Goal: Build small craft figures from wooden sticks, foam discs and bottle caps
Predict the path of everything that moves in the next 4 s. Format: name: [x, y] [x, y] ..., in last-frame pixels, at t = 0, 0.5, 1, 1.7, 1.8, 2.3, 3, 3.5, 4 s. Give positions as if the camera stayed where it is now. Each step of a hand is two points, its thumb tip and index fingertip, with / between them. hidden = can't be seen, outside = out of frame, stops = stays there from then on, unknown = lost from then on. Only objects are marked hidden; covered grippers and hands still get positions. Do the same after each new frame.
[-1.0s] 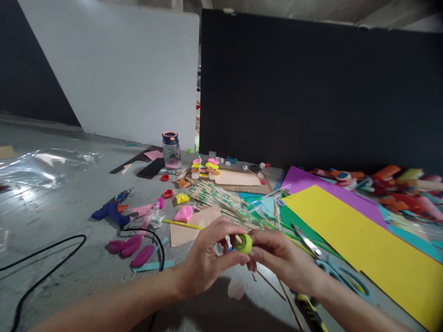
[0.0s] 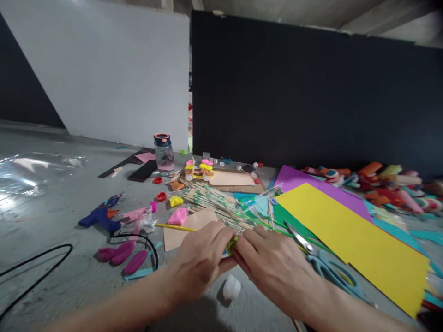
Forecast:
lime green bottle cap: [231, 246] [235, 247] [238, 279] [240, 255] [241, 257] [247, 262] [249, 267] stops
left hand: [237, 255]/[233, 246] [241, 258]/[244, 240] [251, 291]/[241, 297] [246, 268]/[239, 257] [248, 264]/[239, 260] [245, 256]/[247, 255] [240, 252]/[240, 250] [244, 269]/[240, 283] [244, 268]/[240, 276]
right hand: [242, 250]/[240, 256] [241, 251]/[245, 262] [249, 283]/[260, 305] [254, 264]/[250, 280] [256, 271]/[252, 289] [244, 279]/[241, 251] [260, 268]/[255, 272] [257, 274]/[252, 274] [257, 267]/[259, 277]

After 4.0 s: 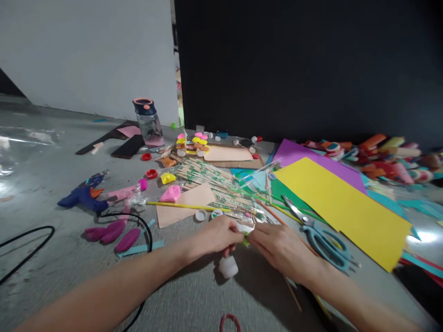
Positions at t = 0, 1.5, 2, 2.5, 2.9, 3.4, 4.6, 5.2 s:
lime green bottle cap: [246, 241] [240, 239] [240, 240] [239, 241] [239, 241] [251, 261] [245, 251] hidden
white bottle cap: [254, 139] [254, 139] [250, 136] [244, 128] [291, 240] hidden outside [265, 297]

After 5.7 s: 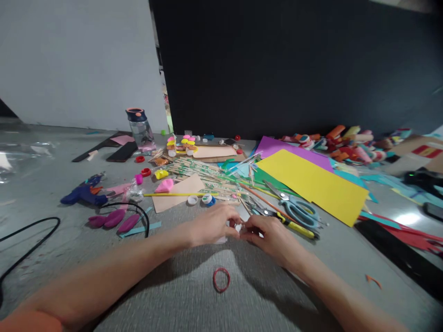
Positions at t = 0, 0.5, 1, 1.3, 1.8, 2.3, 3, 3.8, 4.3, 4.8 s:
white bottle cap: [239, 228] [235, 229] [242, 226] [241, 227] [239, 228] [233, 227] [239, 228] [245, 245] [243, 242] [241, 239]
left hand: [243, 237]/[243, 233] [238, 237]/[235, 239] [240, 229]/[236, 232] [245, 225]/[239, 228] [237, 232]/[235, 232] [232, 230]/[233, 226] [239, 236]/[239, 235] [240, 236]/[244, 240] [244, 250]/[244, 245] [244, 248]/[241, 244]
right hand: [244, 234]/[244, 236] [241, 236]/[241, 239] [239, 234]/[240, 231] [238, 232]/[239, 231] [237, 234]/[239, 234] [234, 233]/[236, 233] [241, 236]/[246, 239] [245, 233]/[247, 240] [244, 254]/[249, 250] [241, 246]/[247, 244]

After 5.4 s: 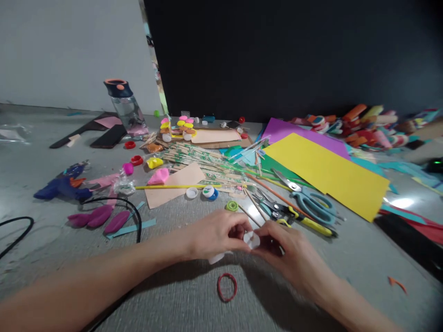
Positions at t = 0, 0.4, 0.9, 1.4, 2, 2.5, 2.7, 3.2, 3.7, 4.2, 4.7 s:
white bottle cap: [252, 240] [247, 242] [250, 240] [249, 238] [249, 241] [245, 239] [246, 237] [248, 233] [257, 240] [263, 233] [265, 244]
left hand: [255, 253]/[250, 242] [248, 252]/[242, 246] [252, 249]/[245, 241] [254, 249]/[249, 241] [253, 249]/[249, 244] [249, 246]/[246, 245] [250, 247]/[246, 240] [255, 250]/[257, 233] unknown
right hand: [253, 247]/[258, 248] [252, 248]/[255, 250] [255, 246]/[253, 242] [252, 244]/[255, 245] [252, 245]/[252, 246] [250, 245]/[251, 248] [250, 245]/[252, 244] [257, 233]/[257, 246] [273, 246]/[267, 254] [277, 237]/[271, 252] [288, 257]/[272, 268]

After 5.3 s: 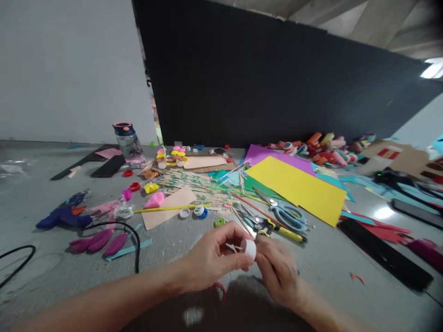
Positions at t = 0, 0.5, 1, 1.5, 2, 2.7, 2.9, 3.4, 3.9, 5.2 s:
white bottle cap: [249, 250] [247, 253] [250, 261] [245, 251] [247, 218] hidden hidden hidden hidden hidden
translucent white bottle cap: [205, 270] [205, 270] [205, 270] [205, 270] [205, 270] [205, 270] [205, 270] [205, 270] [208, 281] hidden
left hand: [255, 256]/[251, 248] [249, 247]/[245, 251] [253, 259]/[245, 270] [247, 243]/[237, 261] [233, 219]/[233, 236] [216, 210]/[212, 222] [215, 211]/[212, 222] [215, 209]/[214, 219] [201, 288]/[211, 276] [201, 171]/[200, 168]
right hand: [258, 253]/[255, 268] [254, 252]/[249, 267] [260, 266]/[258, 282] [252, 259]/[255, 279] [252, 225]/[256, 238] [248, 177]/[251, 174] [245, 174]/[247, 171] [230, 180]/[232, 178] [227, 184]/[227, 181] unknown

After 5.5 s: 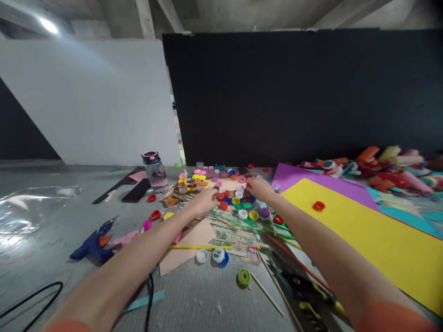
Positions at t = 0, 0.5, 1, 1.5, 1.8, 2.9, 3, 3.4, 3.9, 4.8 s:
red bottle cap: [219, 196] [224, 201] [245, 261] [200, 273] [176, 279] [202, 245] [200, 254] outside outside [238, 303]
red bottle cap: [249, 186] [269, 207] [260, 266] hidden hidden hidden hidden outside outside [248, 306]
white cap with green logo: [219, 255] [219, 255] [219, 255] [219, 255] [219, 255] [218, 237] [218, 248] [221, 257] stops
left hand: [222, 198]/[221, 194] [230, 206]/[228, 205] [272, 281]/[268, 272] [207, 273]/[212, 258] [178, 276]/[184, 261] [211, 237]/[209, 237] [209, 243]/[209, 243] outside/[246, 318] outside [249, 310]/[246, 285]
right hand: [245, 188]/[246, 182] [267, 212]/[263, 206] [255, 272]/[242, 241] outside [242, 286]/[235, 286] [224, 250]/[222, 253] [225, 260]/[222, 257] outside/[236, 330] outside [301, 230]/[299, 221]

